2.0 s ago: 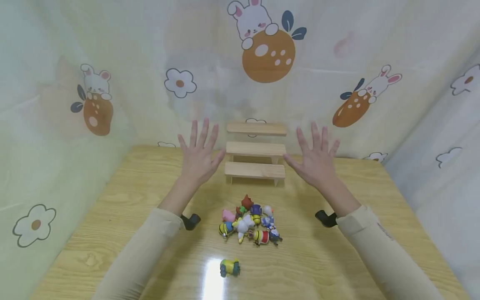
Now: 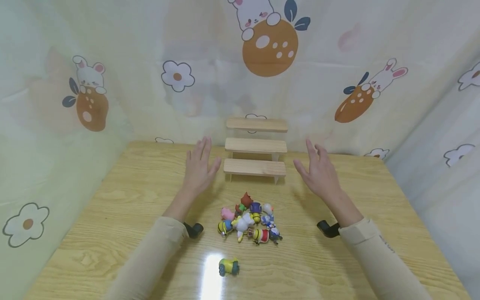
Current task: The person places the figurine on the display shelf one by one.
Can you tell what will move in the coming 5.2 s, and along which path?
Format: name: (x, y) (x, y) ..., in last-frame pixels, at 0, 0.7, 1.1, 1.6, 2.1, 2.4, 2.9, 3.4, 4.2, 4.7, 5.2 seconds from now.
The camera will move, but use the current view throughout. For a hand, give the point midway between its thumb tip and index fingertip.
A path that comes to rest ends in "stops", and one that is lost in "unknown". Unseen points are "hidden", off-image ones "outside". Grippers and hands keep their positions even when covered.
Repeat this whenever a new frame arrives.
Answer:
yellow and green Minion figurine: (229, 268) (229, 268) (229, 268) (229, 268) (229, 268) (229, 268) (229, 268) (229, 268) (228, 265) (241, 230) (252, 201)
left hand: (223, 149) (231, 157) (234, 160) stops
right hand: (307, 150) (299, 159) (288, 172) (273, 197) (272, 205) (272, 207) (269, 204) (240, 242) (236, 263) (243, 230) (255, 201)

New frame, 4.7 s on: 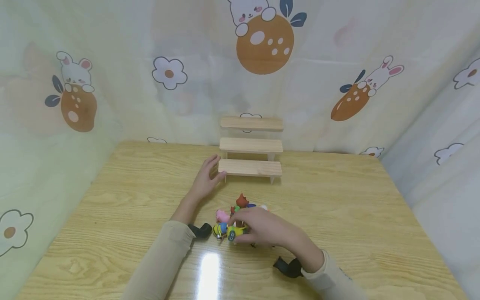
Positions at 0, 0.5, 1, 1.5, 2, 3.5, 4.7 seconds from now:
yellow and green Minion figurine: (236, 232) (247, 202) (256, 193) (257, 193) (252, 196) (258, 191) (230, 119)
right hand: (239, 232) (250, 202) (260, 192) (262, 190) (261, 192) (263, 187) (237, 116)

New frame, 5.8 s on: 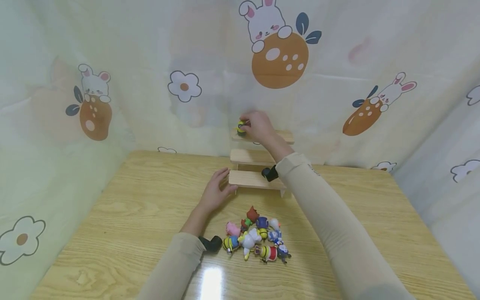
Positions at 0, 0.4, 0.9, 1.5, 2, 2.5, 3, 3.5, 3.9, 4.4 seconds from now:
small round white and pink figurine: (275, 223) (275, 223) (275, 223) (275, 223) (275, 223) (275, 223) (275, 223) (274, 222) (274, 215) (271, 206)
right hand: (248, 125) (248, 125) (248, 126) (258, 135) (266, 185) (277, 192) (278, 215) (275, 221) (276, 212) (276, 207)

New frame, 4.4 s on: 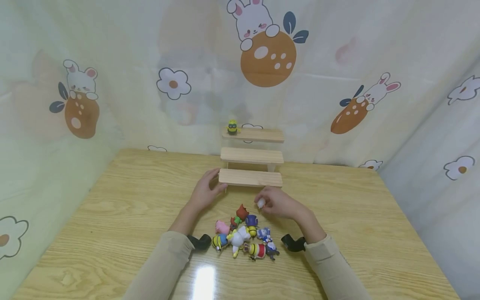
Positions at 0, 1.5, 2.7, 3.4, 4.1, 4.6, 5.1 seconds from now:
small round white and pink figurine: (261, 203) (259, 204) (259, 204) (256, 195) (255, 132) (247, 128) (247, 129)
right hand: (266, 205) (264, 201) (264, 201) (263, 190) (258, 131) (256, 124) (254, 126)

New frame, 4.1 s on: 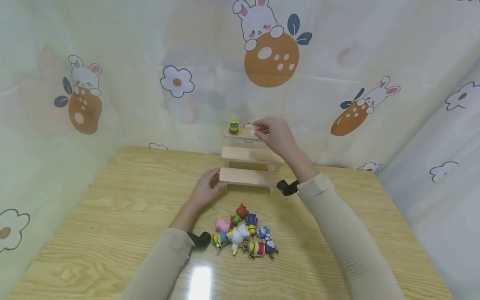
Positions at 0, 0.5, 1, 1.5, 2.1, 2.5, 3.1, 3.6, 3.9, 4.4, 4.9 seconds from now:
right hand: (260, 130) (258, 124) (256, 126) (256, 126) (257, 126) (259, 125) (262, 167) (258, 186) (258, 193) (270, 222) (269, 226)

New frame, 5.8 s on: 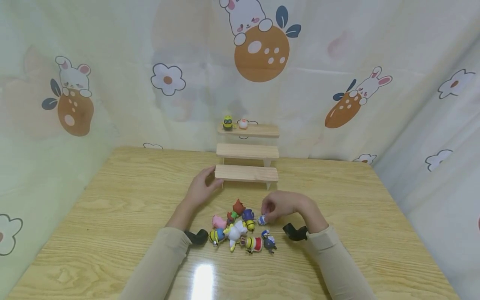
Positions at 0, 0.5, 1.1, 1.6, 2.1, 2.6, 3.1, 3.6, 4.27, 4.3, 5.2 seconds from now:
small blue and white figurine: (263, 219) (262, 203) (262, 200) (263, 199) (262, 198) (261, 176) (260, 126) (255, 124) stops
right hand: (272, 215) (267, 201) (267, 198) (269, 196) (268, 195) (268, 173) (267, 125) (261, 122) (259, 124) (259, 124) (255, 147)

